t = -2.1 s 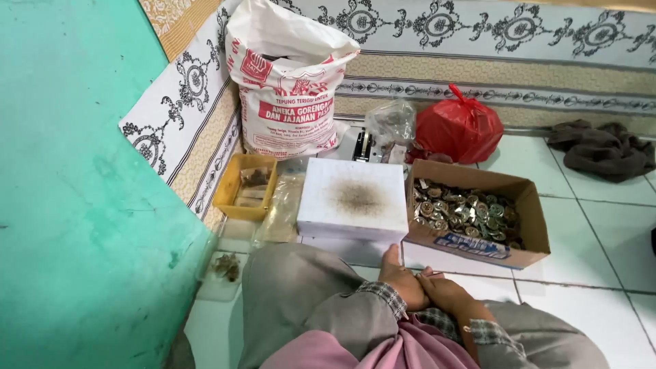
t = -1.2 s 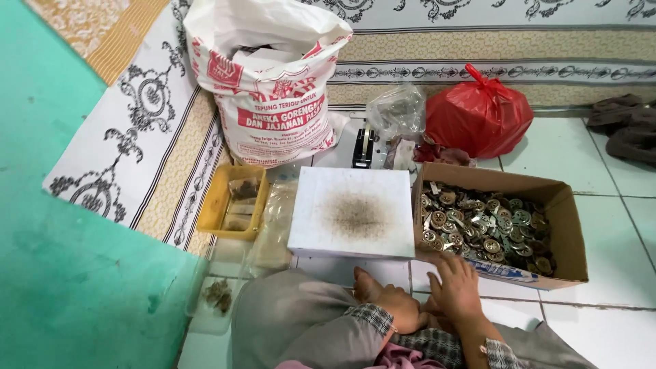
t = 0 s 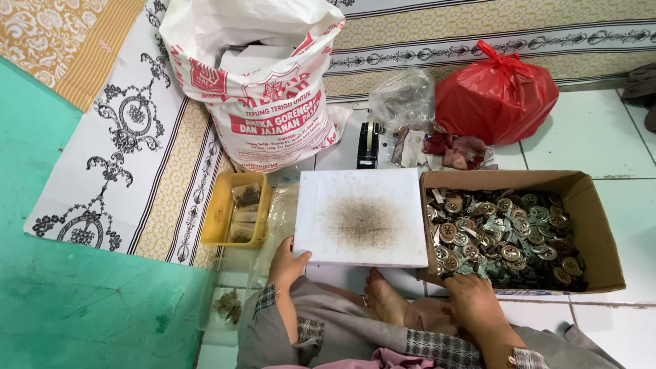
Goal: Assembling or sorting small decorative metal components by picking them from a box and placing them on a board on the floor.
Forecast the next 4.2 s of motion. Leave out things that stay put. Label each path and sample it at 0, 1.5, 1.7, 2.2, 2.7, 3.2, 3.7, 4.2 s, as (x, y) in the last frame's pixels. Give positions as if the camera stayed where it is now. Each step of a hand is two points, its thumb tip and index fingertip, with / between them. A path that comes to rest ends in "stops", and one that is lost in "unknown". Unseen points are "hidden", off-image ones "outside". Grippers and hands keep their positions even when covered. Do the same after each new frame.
left hand: (307, 256)/(294, 240) (440, 287)/(440, 258) (447, 284)/(441, 258) (432, 260)/(426, 247) (362, 244)/(358, 225) (364, 243)/(359, 224) (447, 261)/(442, 249) (450, 264)/(437, 256)
right hand: (449, 307)/(450, 291) (447, 244)/(444, 229) (447, 244)/(442, 234) (435, 239)/(434, 227) (368, 228)/(366, 219) (366, 224)/(365, 216) (447, 248)/(445, 239) (447, 244)/(444, 243)

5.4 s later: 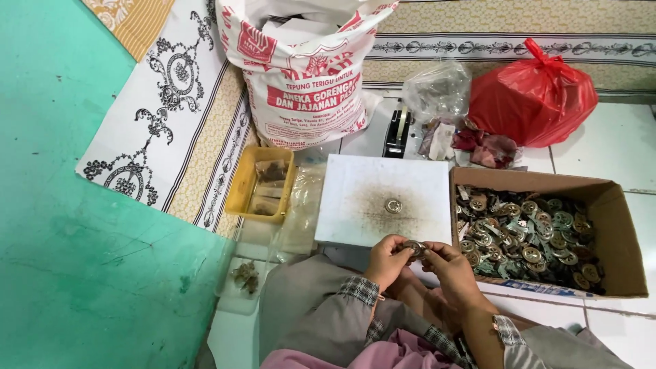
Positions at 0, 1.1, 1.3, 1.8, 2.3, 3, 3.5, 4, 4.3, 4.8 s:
round metal ornament: (413, 248) (395, 215) stops
round metal ornament: hidden hidden hidden hidden hidden (473, 246) (395, 228) (393, 222) (397, 223) (404, 225)
left hand: (411, 252)/(409, 245) (422, 264)/(425, 260) (448, 255)/(447, 251) (493, 260)/(480, 259) (497, 263)/(482, 265) (463, 249)/(473, 243) (392, 232)/(394, 225) (392, 232)/(394, 221) (441, 245)/(444, 237) (485, 257)/(482, 258)
right hand: (427, 253)/(422, 248) (409, 223)/(410, 216) (454, 256)/(446, 248) (527, 259)/(521, 249) (471, 245)/(466, 246) (474, 253)/(470, 243) (399, 232)/(399, 225) (396, 228)/(396, 225) (445, 246)/(442, 233) (487, 261)/(482, 259)

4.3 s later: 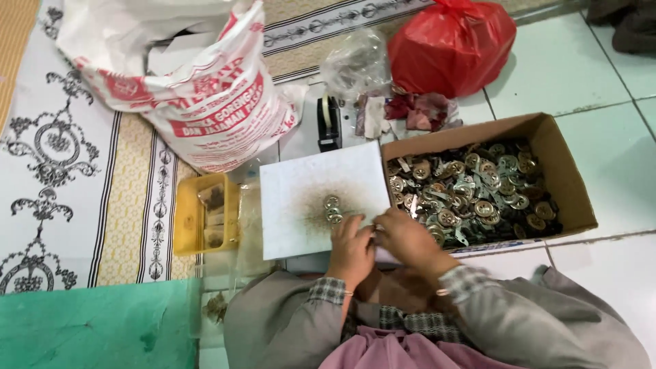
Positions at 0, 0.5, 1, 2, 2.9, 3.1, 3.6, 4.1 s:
left hand: (373, 237)/(374, 228) (427, 230)/(425, 231) (423, 228)/(428, 223) (319, 203)/(320, 198) (406, 213)/(408, 209) (433, 223)/(432, 221) (432, 224)/(426, 228) (425, 227)/(426, 220)
right hand: (381, 233)/(377, 221) (434, 229)/(431, 228) (443, 223)/(432, 219) (336, 200)/(335, 194) (436, 201)/(434, 194) (454, 218)/(450, 214) (431, 223)/(427, 222) (439, 216)/(434, 214)

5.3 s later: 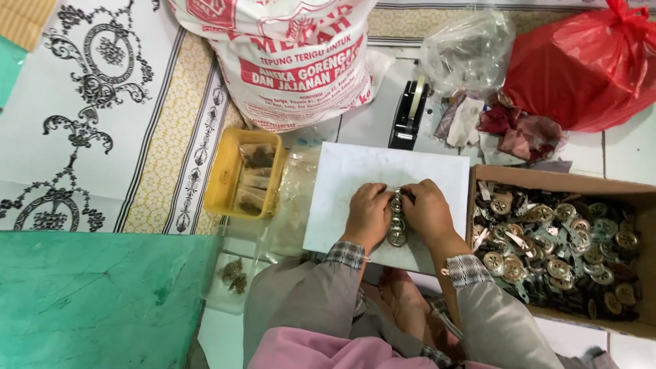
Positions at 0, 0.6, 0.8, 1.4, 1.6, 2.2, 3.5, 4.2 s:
round metal ornament: hidden hidden hidden hidden (497, 244) (421, 198) stops
left hand: (386, 203)/(393, 195) (486, 253)/(493, 250) (502, 269)/(501, 264) (495, 270)/(486, 266) (492, 270)/(498, 256) (406, 225)/(418, 206) (505, 272)/(496, 266) (499, 284)/(501, 274)
right hand: (405, 199)/(406, 189) (508, 246)/(502, 234) (499, 258)/(496, 244) (496, 257)/(490, 243) (502, 252)/(496, 240) (423, 207)/(420, 195) (497, 267)/(493, 253) (522, 264)/(513, 251)

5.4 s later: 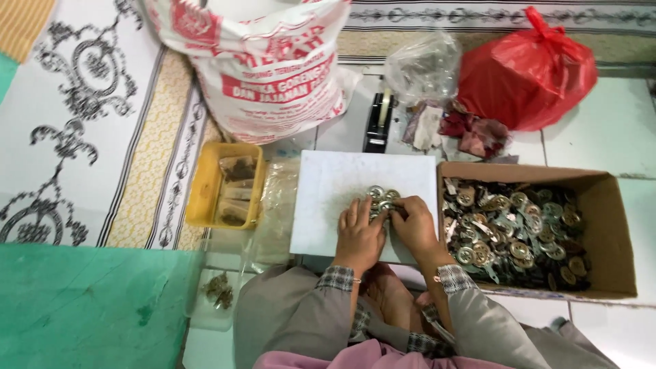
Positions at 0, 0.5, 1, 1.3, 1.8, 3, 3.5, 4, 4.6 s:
round metal ornament: hidden hidden hidden hidden (453, 243) (391, 218) (398, 220) stops
round metal ornament: hidden hidden hidden hidden hidden hidden hidden (469, 247) (411, 237)
left hand: (382, 230)/(387, 212) (438, 252)/(445, 242) (476, 267)/(463, 265) (476, 264)/(465, 263) (440, 260)/(444, 253) (398, 243)/(400, 225) (476, 271)/(462, 266) (476, 269)/(465, 264) (407, 264)/(409, 241)
right hand: (393, 213)/(395, 203) (477, 251)/(474, 244) (470, 259)/(464, 246) (478, 255)/(472, 249) (456, 248)/(455, 240) (416, 226)/(417, 218) (468, 256)/(472, 250) (470, 255)/(468, 250) (418, 243)/(419, 233)

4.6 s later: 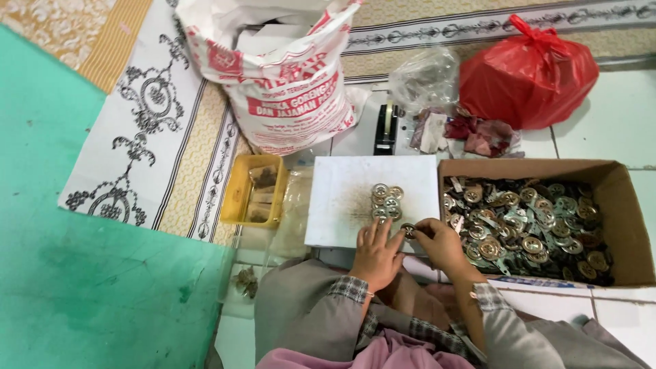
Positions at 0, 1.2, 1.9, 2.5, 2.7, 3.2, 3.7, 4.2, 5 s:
round metal ornament: (408, 231) (395, 225) stops
round metal ornament: hidden hidden hidden (485, 239) (475, 237) (419, 220) (374, 204) (355, 211) (355, 211)
left hand: (402, 253)/(403, 232) (459, 257)/(466, 244) (478, 272)/(471, 261) (464, 263)/(474, 245) (455, 266)/(464, 245) (414, 246)/(421, 223) (373, 228)/(377, 211) (366, 235)/(368, 223) (275, 279)/(276, 272)
right hand: (416, 236)/(417, 228) (495, 247)/(495, 240) (488, 255)/(485, 249) (493, 246)/(495, 243) (486, 244)/(487, 238) (432, 229)/(433, 219) (389, 213)/(389, 202) (378, 226)/(374, 218) (299, 261)/(298, 256)

